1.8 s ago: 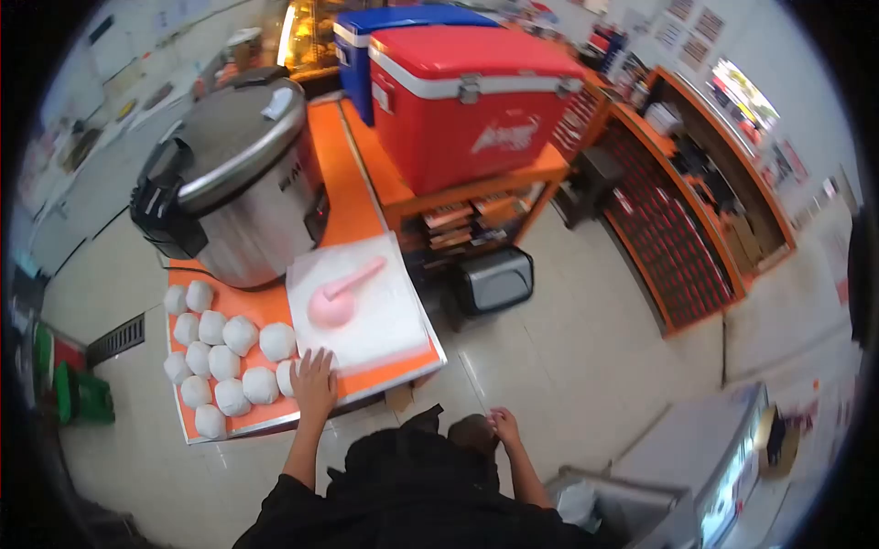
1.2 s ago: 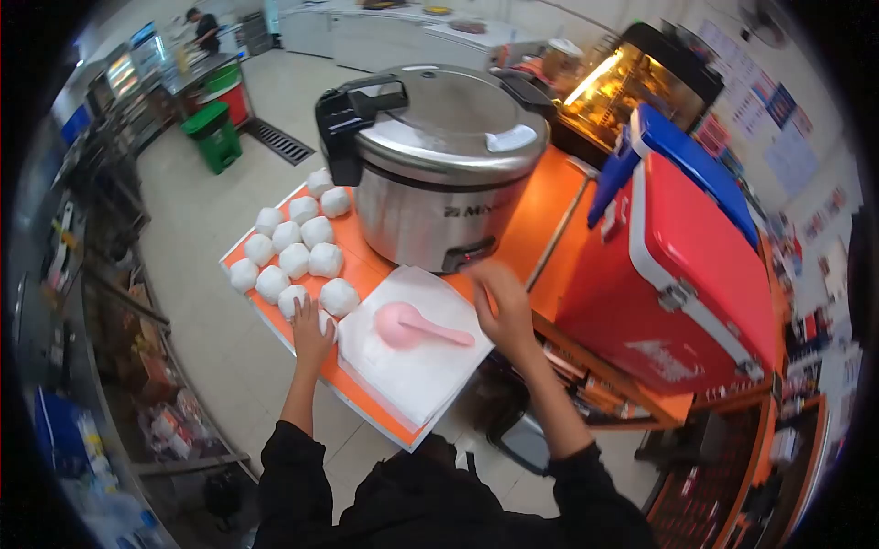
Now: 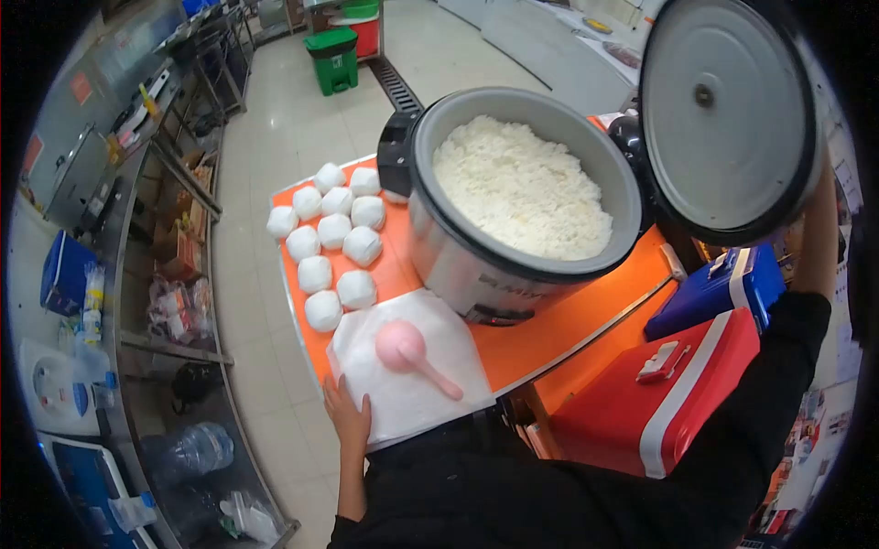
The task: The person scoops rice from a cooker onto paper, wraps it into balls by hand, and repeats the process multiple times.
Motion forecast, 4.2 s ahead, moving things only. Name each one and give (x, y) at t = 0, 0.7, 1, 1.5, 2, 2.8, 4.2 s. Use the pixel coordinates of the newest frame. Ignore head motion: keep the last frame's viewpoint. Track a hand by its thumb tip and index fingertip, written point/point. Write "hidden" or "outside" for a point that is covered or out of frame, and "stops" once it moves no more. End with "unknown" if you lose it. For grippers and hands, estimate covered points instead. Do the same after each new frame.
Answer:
round rice cooker lid: (721, 113) (735, 152) (740, 164) stops
pink rice scoop: (409, 353) (409, 353) (407, 350) (374, 289) (524, 135) (501, 217) (504, 238)

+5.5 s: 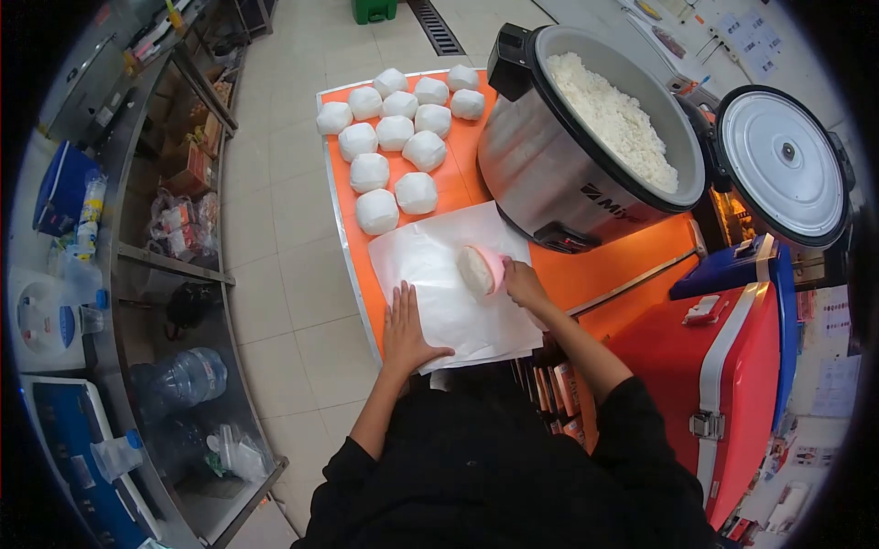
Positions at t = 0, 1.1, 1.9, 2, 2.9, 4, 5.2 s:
pink rice scoop: (486, 269) (636, 135) stops
left hand: (451, 353)/(408, 286) (428, 343)/(435, 329) (449, 349)/(436, 336) (445, 340)/(403, 318) (398, 308)/(395, 316) (494, 321)/(455, 291) (429, 285)/(428, 265)
right hand: (503, 256)/(507, 273) (523, 232)/(521, 213) (474, 356)/(467, 352) (482, 359)/(472, 352) (504, 279)/(508, 284) (448, 272)/(439, 263) (482, 286)/(495, 259)

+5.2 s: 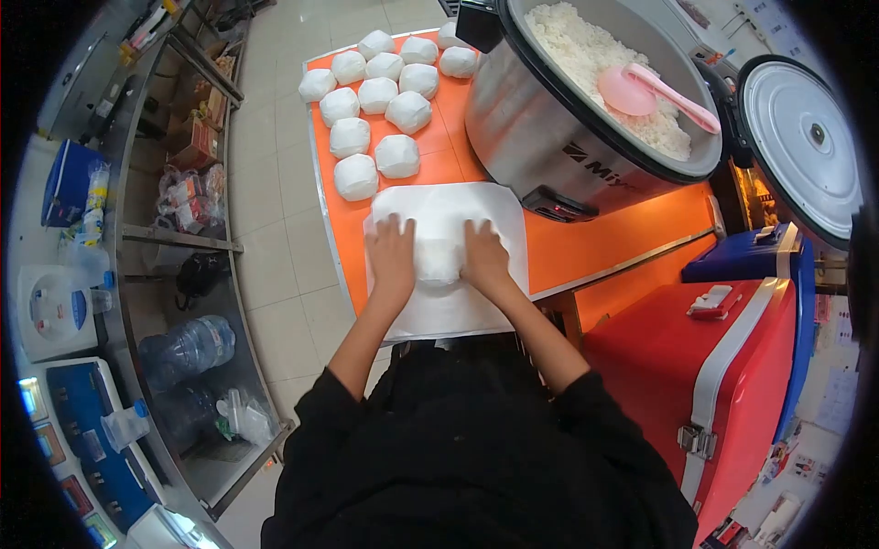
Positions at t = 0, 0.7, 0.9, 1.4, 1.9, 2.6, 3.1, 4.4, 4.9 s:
white wrapping paper sheet: (437, 261) (435, 267) (434, 254) (417, 246) (444, 134) stops
left hand: (406, 252)/(404, 232) (420, 288)/(410, 252) (434, 286)/(413, 252) (401, 240)/(391, 226) (418, 283)/(419, 252) (401, 246)/(421, 220) (394, 227)/(417, 203) (422, 210)/(449, 160) (437, 35)/(443, 20)
right hand: (464, 255)/(479, 225) (444, 295)/(468, 257) (439, 254)/(454, 236) (430, 238)/(425, 223) (448, 178)/(464, 156) (471, 254)/(494, 236) (462, 248)/(488, 233) (460, 235)/(485, 222) (649, 83)/(654, 76)

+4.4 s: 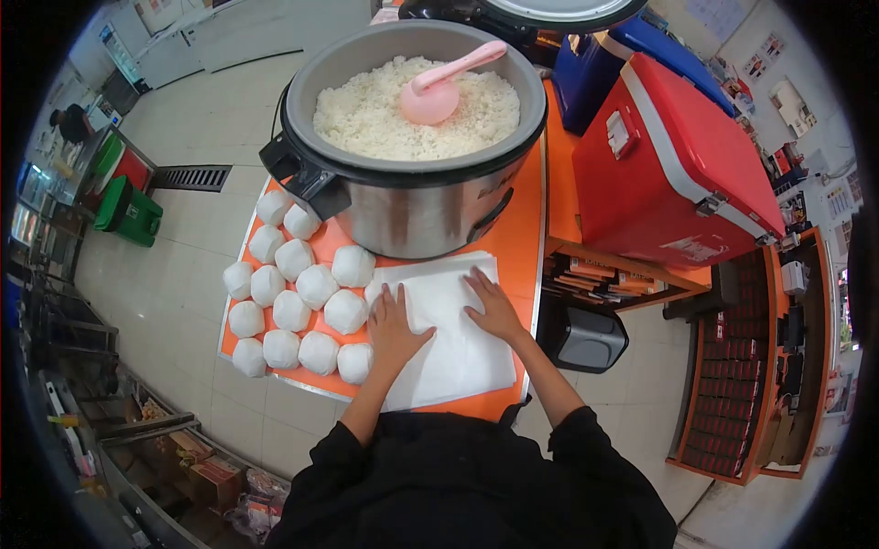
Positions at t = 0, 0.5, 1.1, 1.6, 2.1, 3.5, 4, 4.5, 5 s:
pink rice scoop: (438, 91) (433, 94) (346, 116) (430, 105) (415, 132) (458, 320) (430, 322) (393, 96) (408, 124)
left hand: (431, 329)/(401, 286) (313, 241)/(298, 225) (258, 143)/(255, 130) (259, 141)/(260, 121) (258, 142)/(264, 123) (438, 376)/(395, 342) (442, 383)/(390, 345) (421, 402)/(405, 362) (408, 388)/(410, 379)
right hand: (467, 309)/(467, 283) (440, 79)/(433, 69) (330, 91)/(344, 97) (429, 88)/(447, 96) (418, 109)/(420, 113) (461, 319)/(463, 333) (435, 344)/(437, 321) (432, 95)/(435, 68) (443, 392)/(437, 375)

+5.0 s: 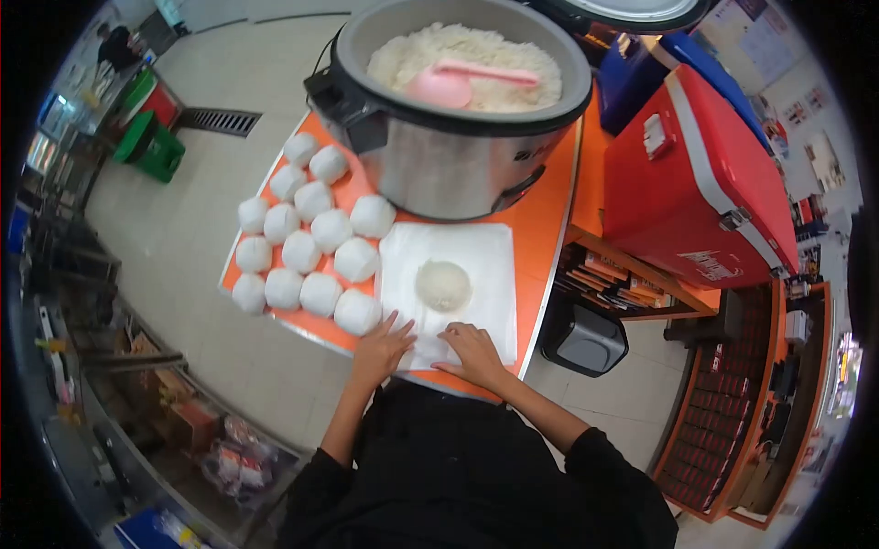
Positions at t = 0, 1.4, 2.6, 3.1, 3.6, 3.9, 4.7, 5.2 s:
white wrapping paper sheet: (448, 294) (450, 303) (449, 322) (450, 312) (455, 308) (454, 309) (526, 228) (544, 204)
left hand: (408, 348)/(412, 338) (397, 296)/(388, 288) (446, 347)/(446, 314) (420, 315)/(419, 297) (428, 299)/(439, 272) (431, 318)/(432, 287) (503, 247)/(469, 222) (361, 247)/(327, 207)
right hand: (443, 356)/(440, 338) (503, 305)/(511, 301) (447, 347)/(445, 316) (479, 324)/(489, 302) (479, 312)/(478, 307) (469, 326)/(478, 303) (513, 227)/(529, 213) (586, 50)/(589, 34)

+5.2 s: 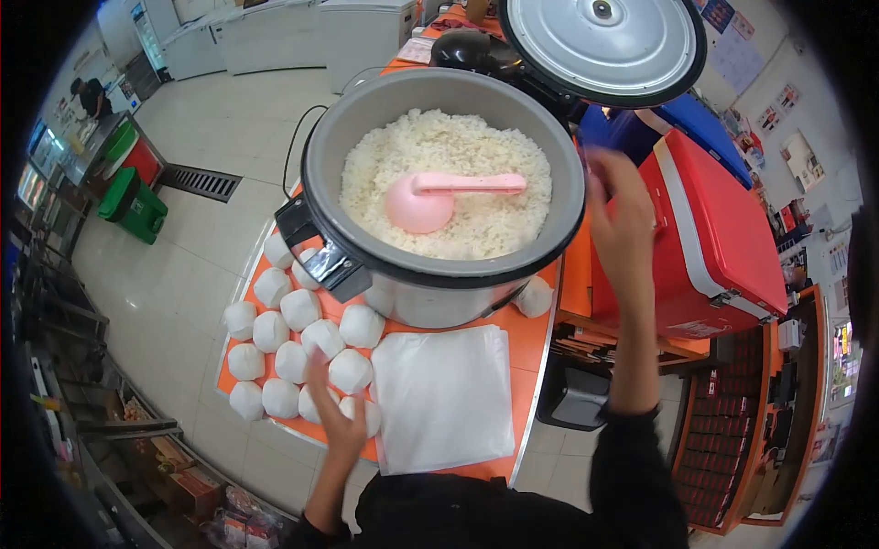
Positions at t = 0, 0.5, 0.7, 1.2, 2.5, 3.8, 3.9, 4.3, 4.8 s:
pink rice scoop: (433, 199) (461, 113) (467, 131) (484, 219) (430, 233) (442, 389) (442, 389) (467, 176) (475, 191)
round mound of rice: hidden hidden hidden hidden (402, 237) hidden hidden (447, 405) (447, 405)
left hand: (359, 391)/(319, 356) (275, 213)/(256, 181) (279, 216)/(269, 182) (282, 214)/(286, 184) (278, 214)/(285, 189) unknown
right hand: (589, 178)/(593, 153) (450, 91)/(454, 90) (464, 117)/(471, 121) (476, 195)/(498, 208) (434, 194)/(452, 222) (446, 418)/(464, 405) (451, 419)/(468, 403) (495, 195)/(492, 158) (450, 455)/(451, 439)

